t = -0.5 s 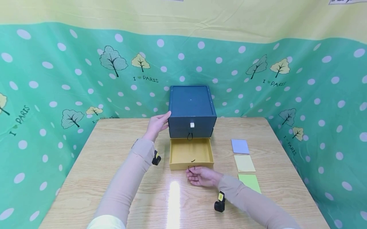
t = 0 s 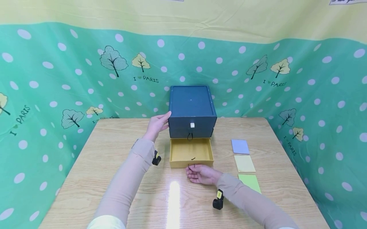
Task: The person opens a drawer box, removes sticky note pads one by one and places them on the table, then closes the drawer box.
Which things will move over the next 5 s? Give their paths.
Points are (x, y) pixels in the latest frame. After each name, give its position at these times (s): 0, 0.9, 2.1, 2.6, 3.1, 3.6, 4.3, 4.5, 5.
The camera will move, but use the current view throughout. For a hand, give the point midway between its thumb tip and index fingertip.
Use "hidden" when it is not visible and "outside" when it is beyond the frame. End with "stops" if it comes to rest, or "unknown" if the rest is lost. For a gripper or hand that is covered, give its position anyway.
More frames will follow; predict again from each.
yellow drawer: (192, 155) (191, 153) (190, 150) (191, 149) (191, 149) (190, 147) (191, 145) (191, 145) (191, 142)
right hand: (185, 171) (185, 166) (184, 160) (184, 158) (184, 157) (184, 155) (185, 151) (185, 150) (185, 147)

